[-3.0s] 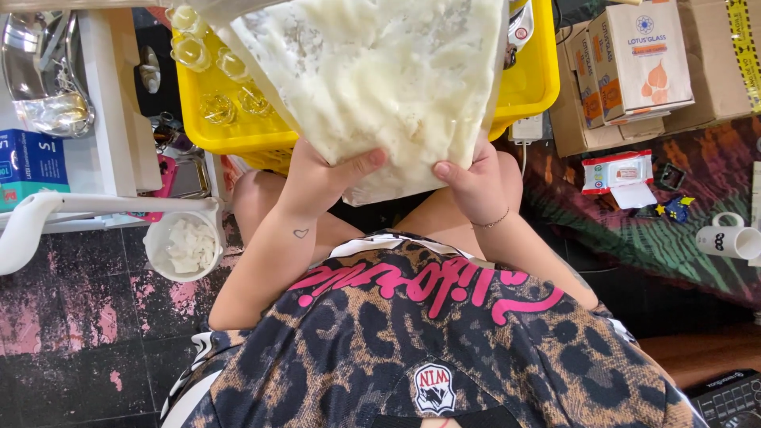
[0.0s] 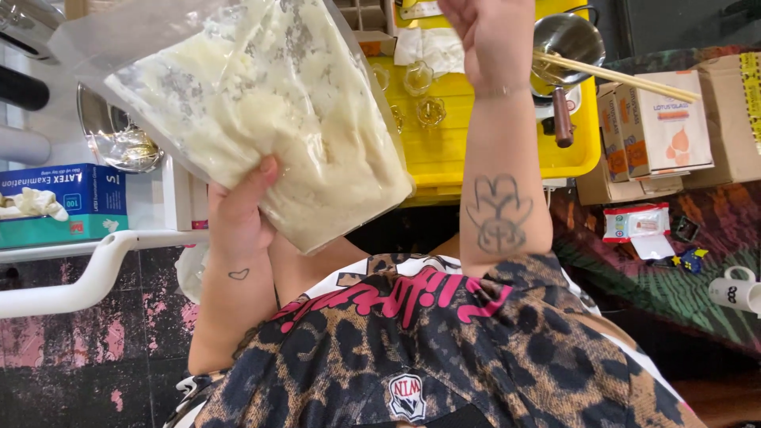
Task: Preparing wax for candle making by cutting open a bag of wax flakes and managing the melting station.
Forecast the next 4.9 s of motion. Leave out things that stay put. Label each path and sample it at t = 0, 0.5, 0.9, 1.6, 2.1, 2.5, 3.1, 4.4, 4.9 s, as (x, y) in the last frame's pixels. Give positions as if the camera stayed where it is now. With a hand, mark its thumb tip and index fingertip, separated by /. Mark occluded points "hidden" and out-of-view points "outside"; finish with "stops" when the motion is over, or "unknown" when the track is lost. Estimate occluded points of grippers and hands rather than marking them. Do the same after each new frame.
clear plastic bag of wax flakes: (268, 113) (297, 128) (306, 137) (326, 136) (341, 136) (343, 139) (338, 149) (412, 185) (391, 212)
small metal scissors: hidden (449, 135) (374, 168) (414, 172) (403, 188) (414, 201) (454, 213) (523, 209) (482, 184)
left hand: (269, 165)/(257, 130) (296, 160)/(281, 125) (320, 174)/(310, 145) (348, 183)/(343, 165) (356, 187)/(349, 171) (361, 190)/(353, 174) (359, 199)/(348, 174) (430, 257)/(441, 222) (402, 214)/(422, 190)
right hand: outside (448, 147)/(453, 149) (390, 201)/(382, 209) (395, 200)/(407, 199) (403, 208)/(410, 200) (415, 207)/(421, 199) (431, 220)/(438, 220) (483, 221)/(504, 193) (467, 197)/(477, 172)

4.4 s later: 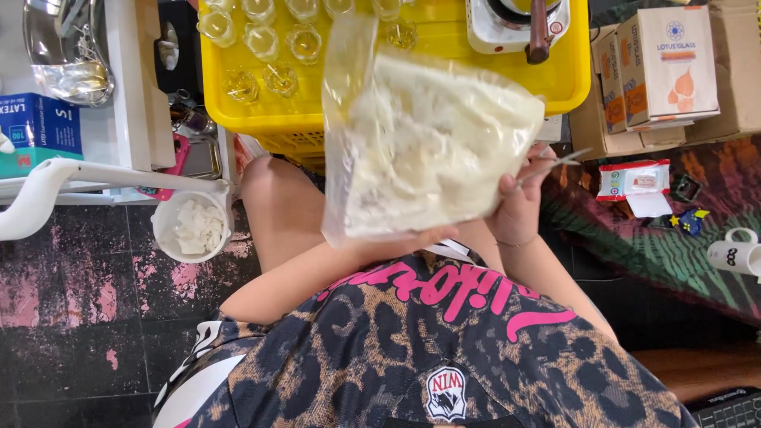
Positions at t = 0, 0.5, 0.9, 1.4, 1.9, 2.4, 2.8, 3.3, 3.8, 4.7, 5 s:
clear plastic bag of wax flakes: (428, 137) (404, 168) (391, 153) (408, 130) (415, 128) (425, 126) (430, 129) (422, 126) (404, 124) stops
small metal scissors: (548, 166) (503, 139) (477, 100) (472, 52) (466, 53) (512, 137) (505, 157) (491, 159) (487, 200) (467, 199) (470, 200)
left hand: (446, 215)/(459, 178) (418, 169)/(440, 142) (404, 141)/(431, 123) (398, 129)/(427, 117) (392, 127)/(426, 115) (383, 130)/(422, 117) (365, 146)/(401, 129) (347, 194)/(395, 162) (405, 206)/(397, 178) (397, 203)/(385, 170) (399, 204)/(390, 171)
right hand: (503, 179)/(528, 149) (486, 152)/(498, 125) (463, 120)/(483, 84) (465, 80)/(491, 32) (469, 79)/(494, 36) (499, 158)/(523, 129) (490, 189)/(484, 167) (483, 192)/(468, 176) (498, 214)/(499, 216) (474, 213)/(489, 220) (476, 213)/(493, 223)

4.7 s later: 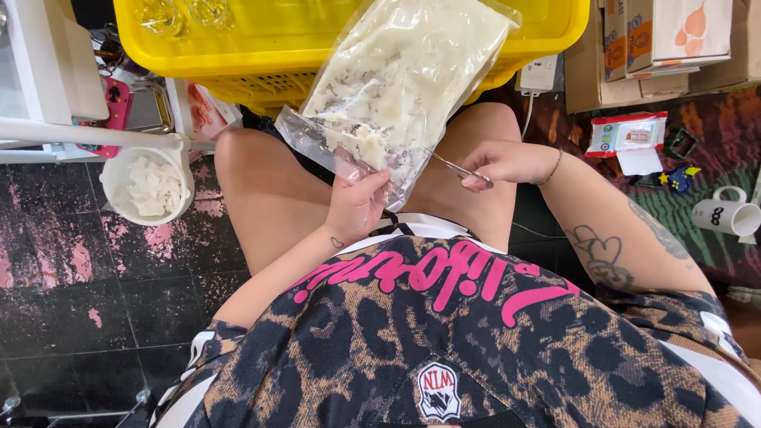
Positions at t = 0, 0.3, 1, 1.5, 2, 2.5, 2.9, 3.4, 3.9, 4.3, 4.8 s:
left hand: (384, 173)/(371, 134) (385, 174)/(377, 136) (394, 178)/(385, 141) (394, 179)/(387, 141) (394, 179)/(387, 144) (390, 170)/(382, 135) stops
right hand: (466, 184)/(481, 192) (469, 186)/(486, 196) (466, 181)/(509, 194) (459, 181)/(496, 197) (465, 184)/(492, 196) (465, 188)/(486, 199) (463, 185)/(487, 196) (464, 185)/(488, 195) (466, 190)/(491, 194) (464, 190)/(488, 195) (460, 181)/(483, 190)

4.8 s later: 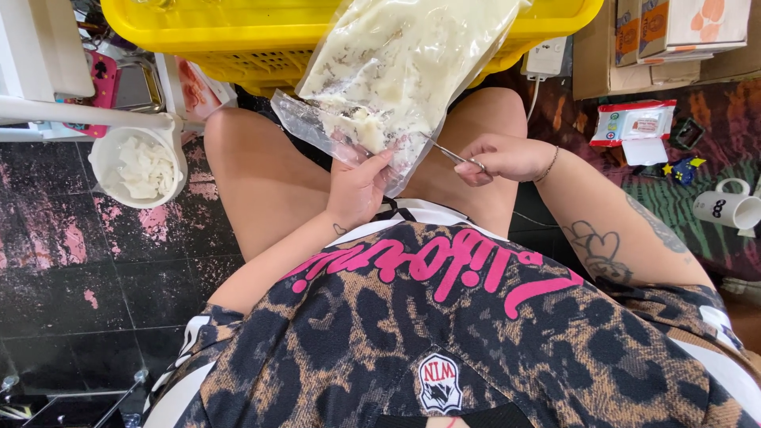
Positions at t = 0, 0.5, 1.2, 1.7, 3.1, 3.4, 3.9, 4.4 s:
small metal scissors: (457, 157) (450, 154) (446, 151) (441, 144) (434, 136) (432, 132) (440, 142) (434, 134)
left hand: (386, 153)/(381, 122) (388, 154)/(378, 122) (385, 151)/(376, 122) (387, 151)/(378, 120) (385, 149)/(372, 111) (390, 148)/(383, 114) (390, 147)/(382, 114) (368, 113)/(362, 89)
right hand: (459, 172)/(483, 182) (455, 169)/(476, 178) (454, 172)/(473, 178) (448, 161)/(469, 171) (444, 151)/(463, 165) (442, 145)/(464, 161) (440, 157)/(461, 165) (444, 152)/(460, 162)

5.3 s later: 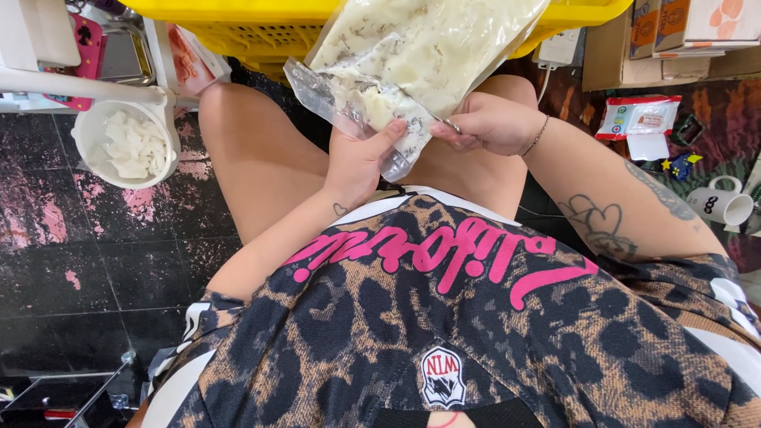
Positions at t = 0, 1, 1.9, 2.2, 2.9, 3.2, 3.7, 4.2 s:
clear plastic bag of wax flakes: (414, 55) (411, 53) (426, 50) (435, 48) stops
small metal scissors: (441, 121) (439, 136) (439, 120) (434, 117) (424, 110) (423, 111) (421, 107) (411, 90)
left hand: (400, 124)/(386, 89) (389, 117)/(378, 82) (393, 129)/(398, 91) (400, 136)/(403, 98) (403, 137)/(402, 98) (403, 137)/(398, 92) stops
right hand: (436, 128)/(458, 138) (441, 150)/(468, 163) (438, 118)/(473, 145) (431, 124)/(465, 151) (426, 128)/(466, 145) (424, 128)/(463, 143) (423, 123)/(457, 141) (411, 101)/(448, 120)

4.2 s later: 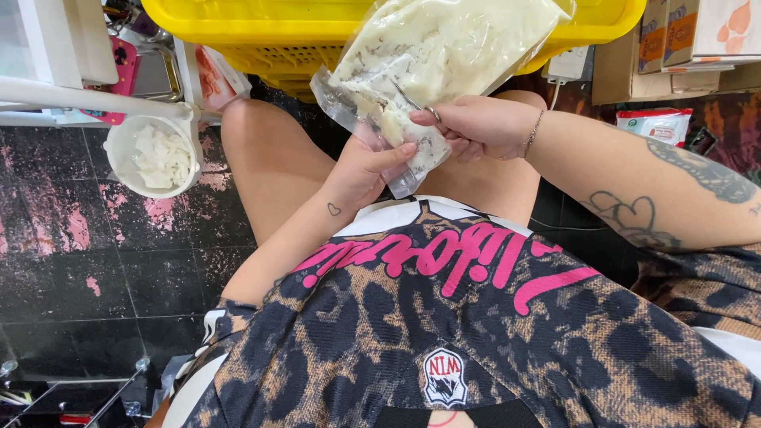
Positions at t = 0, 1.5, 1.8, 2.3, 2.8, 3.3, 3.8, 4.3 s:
small metal scissors: (415, 105) (406, 99) (402, 90) (396, 86) (386, 75) (382, 77) (397, 87) (397, 84)
left hand: (411, 148)/(406, 105) (408, 152)/(407, 108) (408, 153)/(403, 103) (406, 153)/(402, 100) (408, 157)/(403, 103) (407, 156)/(402, 103) (411, 159)/(414, 121) (408, 161)/(410, 122)
right hand: (415, 115)/(452, 133) (412, 115)/(446, 128) (407, 101)/(443, 121) (400, 99)/(436, 112) (391, 81)/(418, 104) (385, 90)/(422, 101) (406, 94)/(434, 112) (408, 89)/(422, 109)

